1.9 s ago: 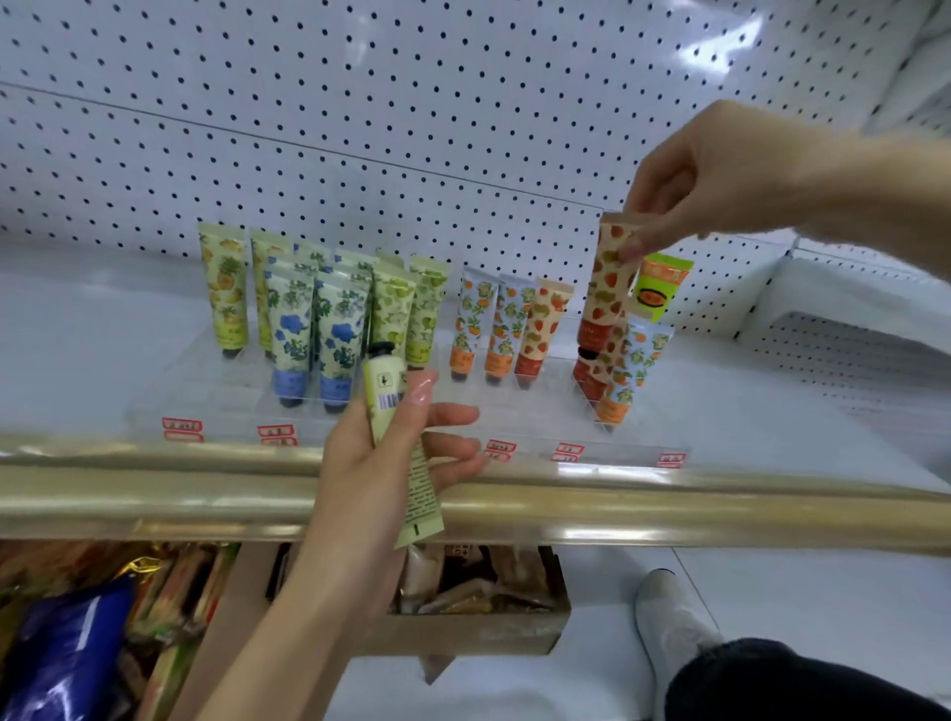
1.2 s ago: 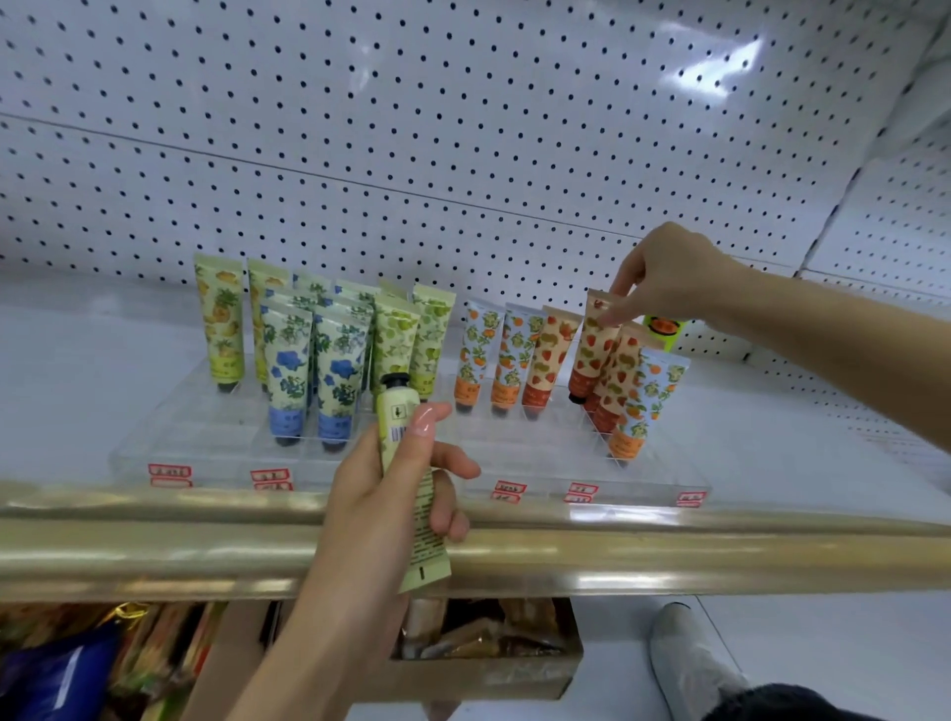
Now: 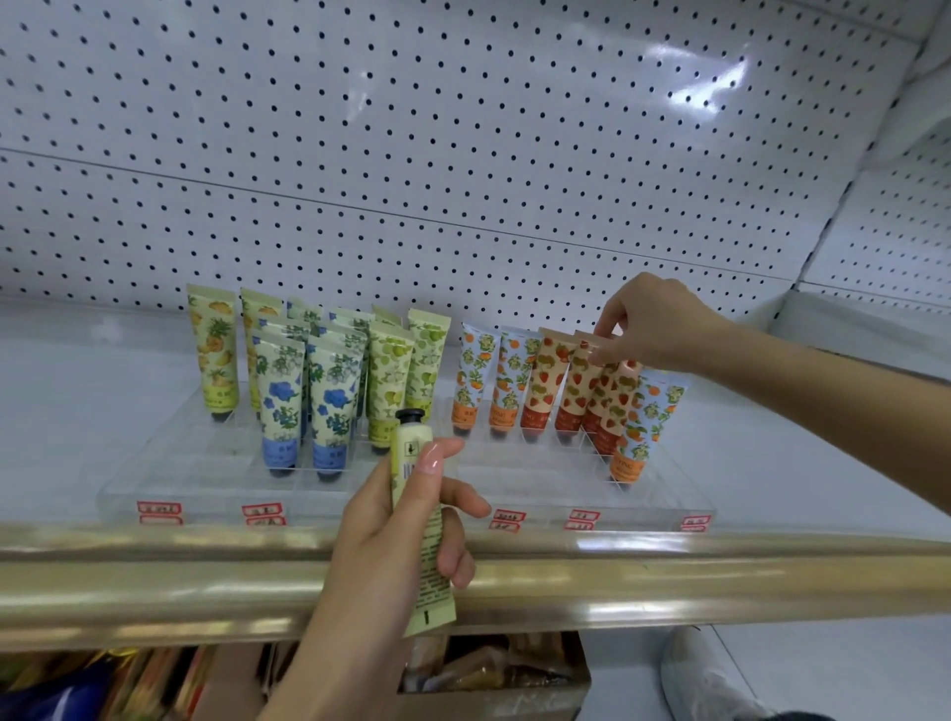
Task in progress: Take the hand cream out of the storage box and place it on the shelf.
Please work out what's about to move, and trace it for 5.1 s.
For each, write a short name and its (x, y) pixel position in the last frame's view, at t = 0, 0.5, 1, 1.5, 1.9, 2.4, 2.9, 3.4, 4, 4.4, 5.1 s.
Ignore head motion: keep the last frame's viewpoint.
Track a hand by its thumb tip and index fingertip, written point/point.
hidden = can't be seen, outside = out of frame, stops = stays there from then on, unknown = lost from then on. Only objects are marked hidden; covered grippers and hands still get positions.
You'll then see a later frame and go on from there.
pale green hand cream tube: (421, 523) (403, 505) (306, 505) (464, 352) (443, 378) (440, 390) (426, 398) stops
left hand: (433, 443)/(464, 427) (395, 466)/(416, 407) (213, 510)/(262, 484) (322, 539)/(331, 495) (353, 547)/(347, 512) (356, 541)/(349, 509) (403, 568)/(380, 500) outside outside outside outside
right hand: (584, 353)/(596, 339) (442, 531)/(450, 513) (325, 572)/(324, 564) (460, 320)/(474, 341) (440, 346)/(467, 367) (434, 357)/(465, 380) (454, 363)/(477, 351) outside/(477, 680) outside outside outside

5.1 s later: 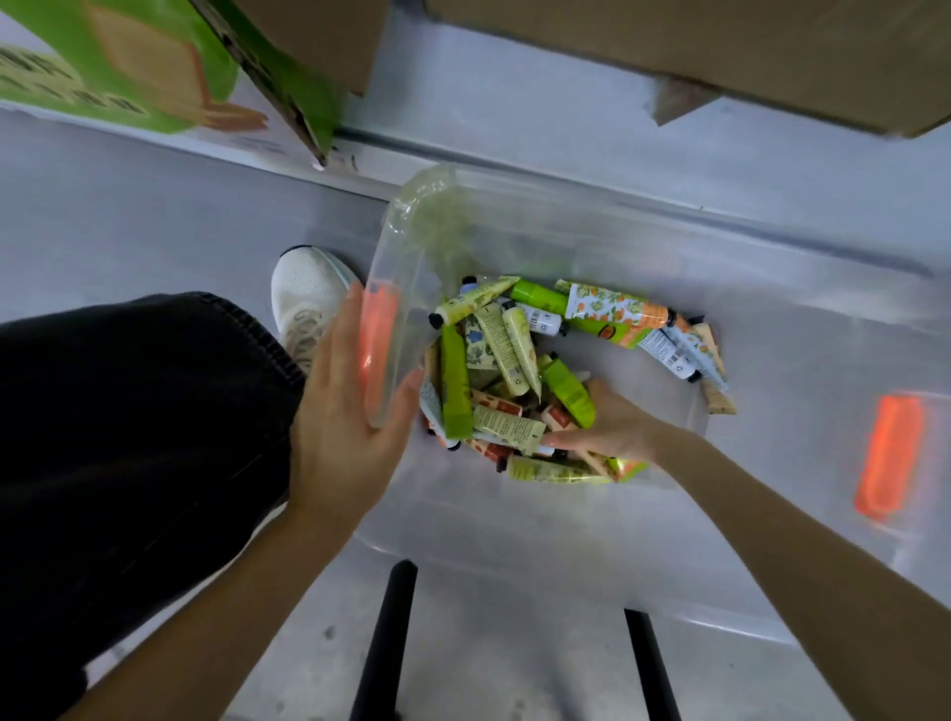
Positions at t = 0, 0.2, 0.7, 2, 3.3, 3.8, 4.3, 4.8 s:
large lime green tube: (580, 404) (576, 415) (562, 424) (778, 466) hidden hidden hidden hidden
strawberry-print hand cream tube: (572, 437) (575, 457) (552, 460) (748, 525) hidden hidden hidden hidden
pale green hand cream tube: (505, 430) (507, 422) (500, 421) (649, 452) hidden hidden hidden hidden
right hand: (540, 440)/(563, 384) (518, 435)/(559, 377) (503, 434)/(514, 399) (680, 487)/(679, 421) unknown

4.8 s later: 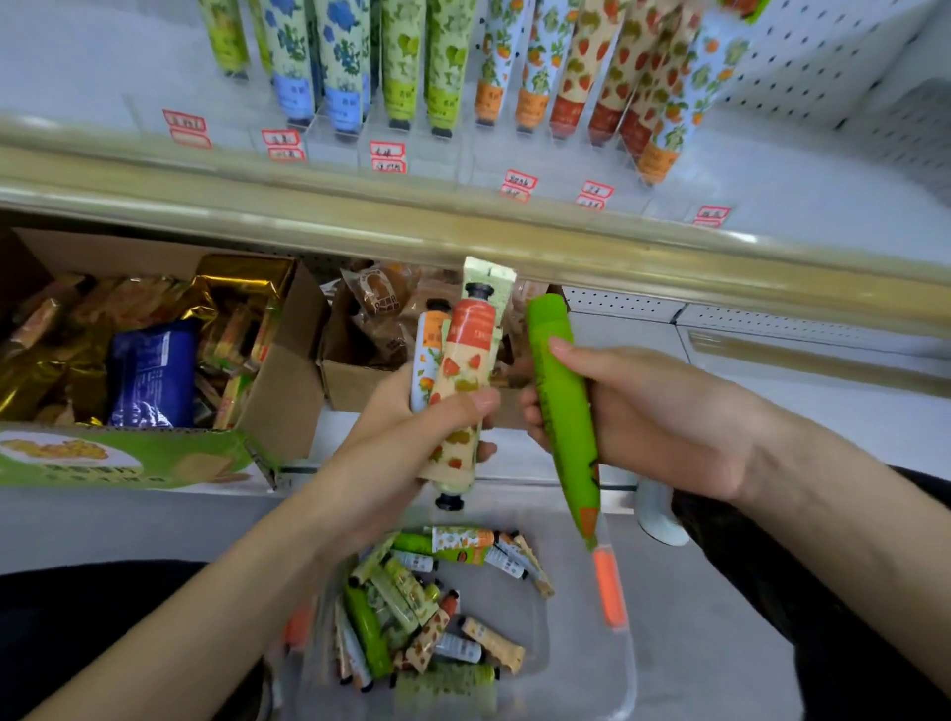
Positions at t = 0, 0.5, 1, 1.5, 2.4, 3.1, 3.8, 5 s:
large lime green tube: (568, 416) (813, 365) (910, 97) outside (775, 33) (750, 48) outside outside
strawberry-print hand cream tube: (459, 389) (601, 234) (613, 111) (596, 128) (560, 139) (553, 135) (555, 174) outside
pale green hand cream tube: (452, 488) (578, 367) hidden hidden hidden hidden hidden (401, 173)
pale green hand cream tube: (487, 285) (654, 80) outside outside outside outside (576, 3) (383, 3)
blue and orange hand cream tube: (429, 361) (559, 190) (559, 76) (550, 93) (519, 102) (510, 102) (504, 133) (346, 117)
left hand: (497, 399)/(495, 374) (682, 262)/(630, 230) (678, 104)/(649, 92) (656, 120)/(631, 115) (609, 143)/(593, 127) (606, 136)/(588, 123) (611, 187)/(581, 145) (425, 115)/(432, 96)
right hand: (543, 355)/(501, 379) (760, 339)/(702, 312) (932, 66)/(930, 30) outside outside outside outside outside

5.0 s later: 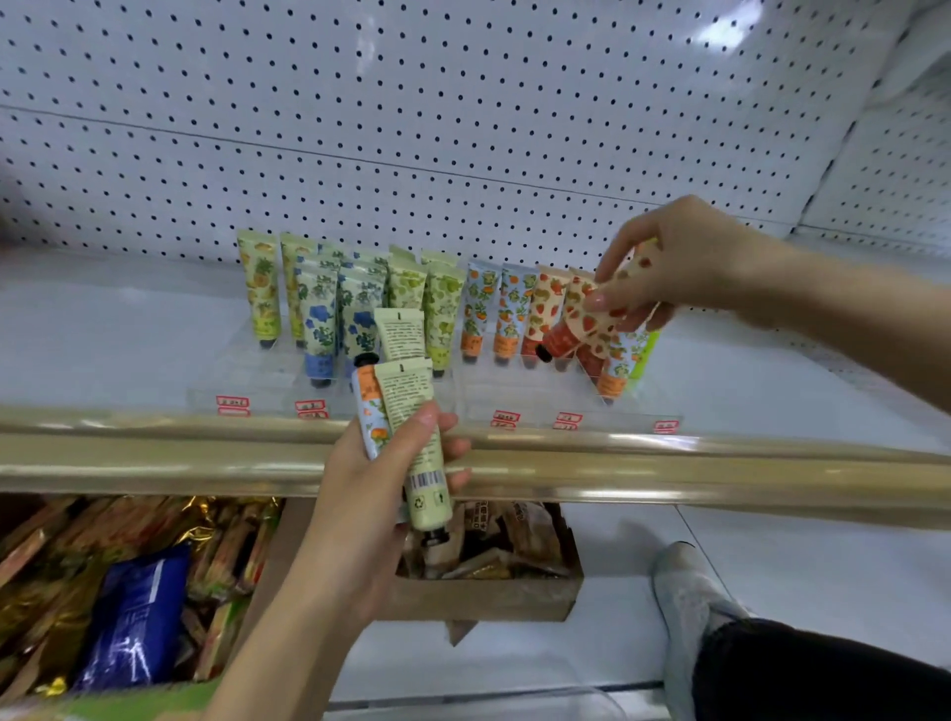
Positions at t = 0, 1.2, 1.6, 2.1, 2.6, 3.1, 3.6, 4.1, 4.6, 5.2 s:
strawberry-print hand cream tube: (597, 308) (577, 326) (548, 333) stops
pale green hand cream tube: (415, 449) (428, 433) (442, 441) (437, 458) (454, 466) (462, 305) (400, 321) (398, 332) stops
pale green hand cream tube: (401, 339) (417, 328) (438, 331) (412, 376) (394, 421) (331, 432) (307, 427) (279, 443) (343, 422) (465, 331)
blue and orange hand cream tube: (371, 413) (387, 399) (401, 404) (375, 435) (348, 474) (267, 511) (226, 508) (197, 519) (249, 490) (288, 485)
left hand: (433, 406)/(437, 390) (447, 401)/(445, 371) (470, 416)/(469, 388) (431, 433)/(449, 416) (441, 485)/(432, 443) (322, 478)/(337, 452) (278, 477)/(299, 459) (254, 494)/(270, 472) (324, 497)/(315, 448) (322, 468)/(347, 485)
right hand: (586, 312)/(599, 290) (583, 290)/(584, 270) (496, 314)/(503, 313) (443, 404)/(447, 406) (440, 428)/(445, 428) (456, 280)/(461, 275) (406, 288)/(413, 298) (404, 310)/(422, 317) (369, 372)/(372, 386) (448, 308)/(462, 326)

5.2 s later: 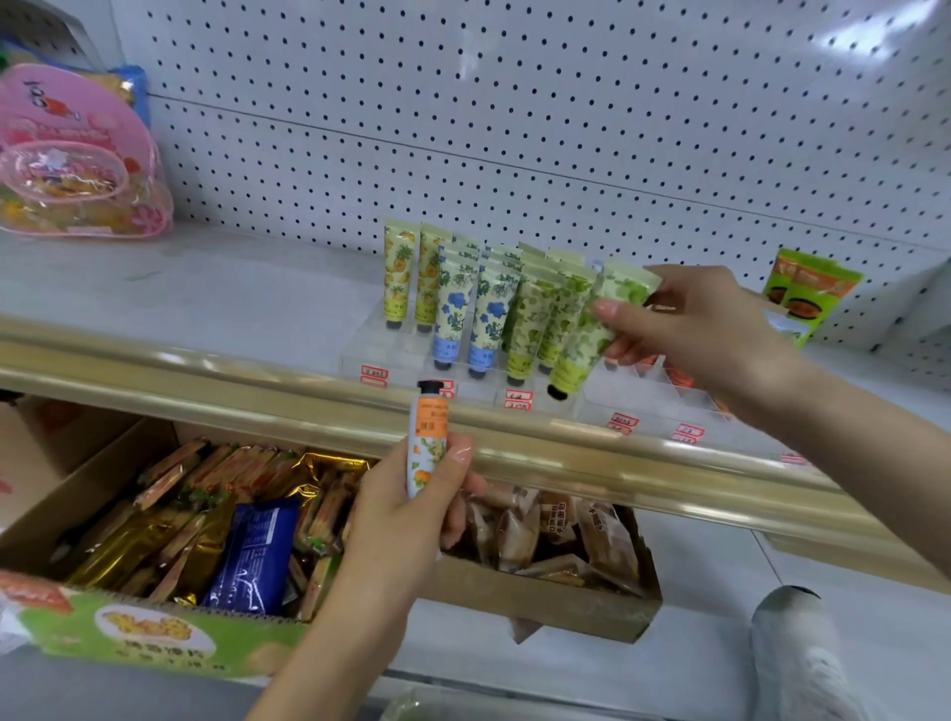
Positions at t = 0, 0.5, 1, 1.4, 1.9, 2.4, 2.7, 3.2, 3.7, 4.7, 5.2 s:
pale green hand cream tube: (597, 330) (579, 318) (568, 331) (566, 333) stops
blue and orange hand cream tube: (428, 453) (447, 490) (438, 500) (478, 492) (533, 444) (678, 306) (626, 313) (602, 324) (599, 325) hidden hidden
left hand: (462, 442)/(477, 462) (441, 445)/(469, 470) (445, 469)/(479, 455) (470, 476)/(475, 434) (542, 464)/(517, 442) (573, 473)/(534, 400) (558, 502)/(527, 406) (552, 482)/(527, 408) (543, 472)/(519, 398) outside/(414, 720) outside
right hand: (595, 304)/(605, 323) (591, 292)/(594, 305) (568, 320)/(586, 304) (570, 322)/(576, 321) (610, 447)/(590, 449) (700, 266)/(712, 271) (648, 273)/(654, 278) (616, 295)/(624, 291) (628, 306)/(643, 296) outside outside

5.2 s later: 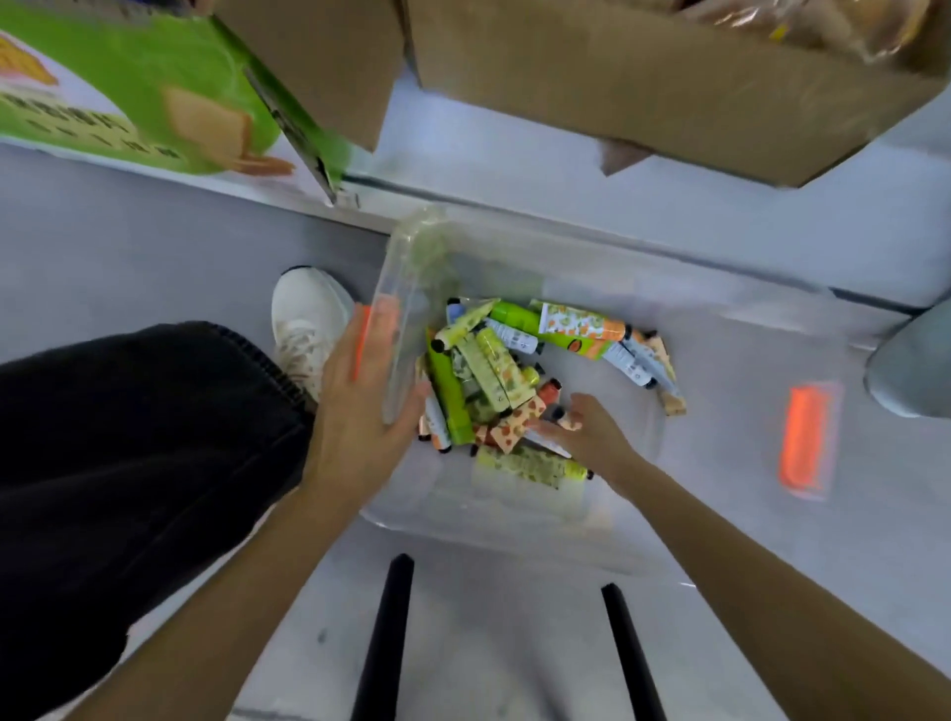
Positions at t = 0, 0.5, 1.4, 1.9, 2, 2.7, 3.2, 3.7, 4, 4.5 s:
bunch of assorted hand cream tubes: (501, 379) (487, 372) (472, 386) (522, 386) (542, 387) hidden hidden hidden hidden hidden
left hand: (425, 371)/(387, 300) (421, 370)/(387, 303) (416, 372)/(383, 303) (416, 367)/(385, 304) (418, 369)/(384, 307) (765, 102)/(865, 188) unknown
right hand: (530, 421)/(561, 427) (471, 363)/(474, 373) (445, 390)/(456, 378) (501, 380)/(503, 378) (523, 379)/(518, 381) (700, 232)/(616, 218) unknown

